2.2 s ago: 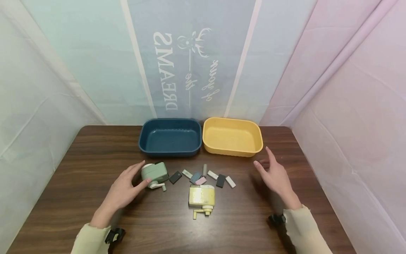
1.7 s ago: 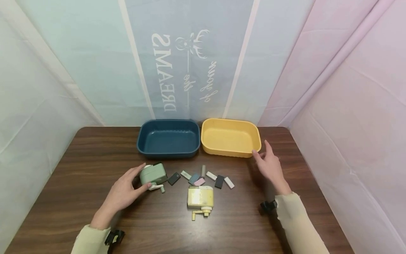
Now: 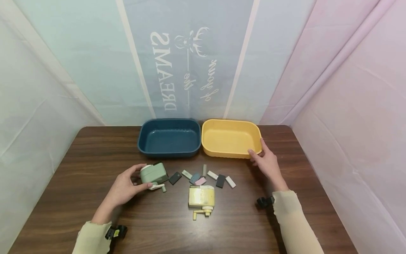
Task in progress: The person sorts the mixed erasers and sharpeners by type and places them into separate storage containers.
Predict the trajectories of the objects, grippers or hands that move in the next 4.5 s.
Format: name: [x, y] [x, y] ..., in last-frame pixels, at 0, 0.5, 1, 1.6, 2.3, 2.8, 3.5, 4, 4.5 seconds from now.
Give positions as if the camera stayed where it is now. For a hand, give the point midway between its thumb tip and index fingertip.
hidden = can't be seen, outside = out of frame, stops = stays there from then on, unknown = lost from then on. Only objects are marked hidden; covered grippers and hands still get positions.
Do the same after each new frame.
green hand-crank pencil sharpener: [154, 174] [155, 174] [155, 171] [151, 165] [150, 154] [156, 145] [154, 136] [155, 133] [158, 137]
left hand: [150, 176] [150, 176] [149, 173] [146, 167] [145, 155] [150, 145] [149, 136] [151, 132] [155, 135]

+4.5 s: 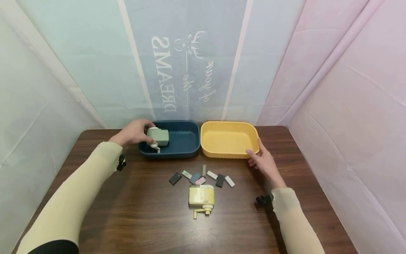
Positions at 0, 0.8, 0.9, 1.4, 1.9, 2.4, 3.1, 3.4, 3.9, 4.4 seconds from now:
left hand: [155, 135] [155, 136] [156, 136] [170, 139] [185, 158] [200, 181] [203, 198] [203, 198] [203, 198] [201, 194]

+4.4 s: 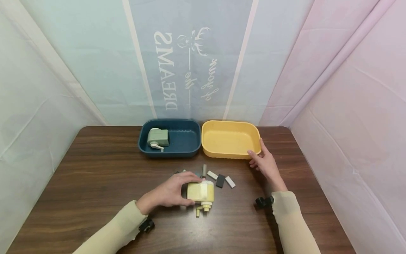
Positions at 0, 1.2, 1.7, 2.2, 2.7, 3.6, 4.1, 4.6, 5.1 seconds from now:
yellow hand-crank pencil sharpener: [200, 193] [184, 159] [181, 153] [180, 144] [181, 137] [182, 129] [183, 131] [184, 137] [184, 138]
left hand: [202, 194] [184, 161] [181, 155] [180, 145] [181, 138] [183, 127] [184, 129] [185, 134] [184, 137]

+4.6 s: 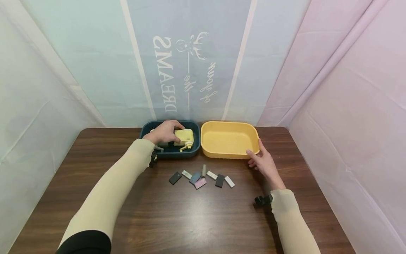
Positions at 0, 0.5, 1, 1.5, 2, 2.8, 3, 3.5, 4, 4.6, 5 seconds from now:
left hand: [185, 136] [184, 138] [183, 139] [181, 137] [172, 135] [140, 142] [137, 143] [141, 145] [145, 146] stops
right hand: [258, 144] [258, 145] [258, 146] [258, 146] [258, 146] [262, 150] [262, 152] [259, 156] [257, 159] [243, 173] [239, 180]

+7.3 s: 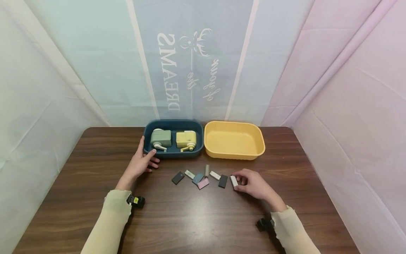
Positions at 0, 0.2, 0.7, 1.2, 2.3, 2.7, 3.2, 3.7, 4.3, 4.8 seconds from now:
white rectangular eraser: [234, 181] [234, 180] [237, 177] [238, 175] [237, 162] [236, 157] [234, 151] [233, 144] [231, 136] [227, 130]
right hand: [237, 184] [237, 183] [240, 179] [241, 178] [240, 165] [238, 159] [237, 154] [236, 147] [233, 138] [229, 131]

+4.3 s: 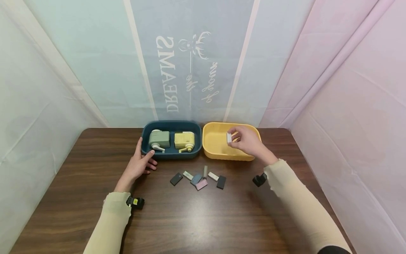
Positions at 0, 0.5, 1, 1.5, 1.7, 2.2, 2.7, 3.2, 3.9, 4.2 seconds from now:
white rectangular eraser: [229, 138] [226, 132] [224, 132] [223, 131] [221, 130] [215, 133] [213, 137] stops
right hand: [232, 140] [227, 133] [225, 133] [225, 131] [223, 131] [216, 135] [214, 139] [215, 135] [215, 137] [215, 141]

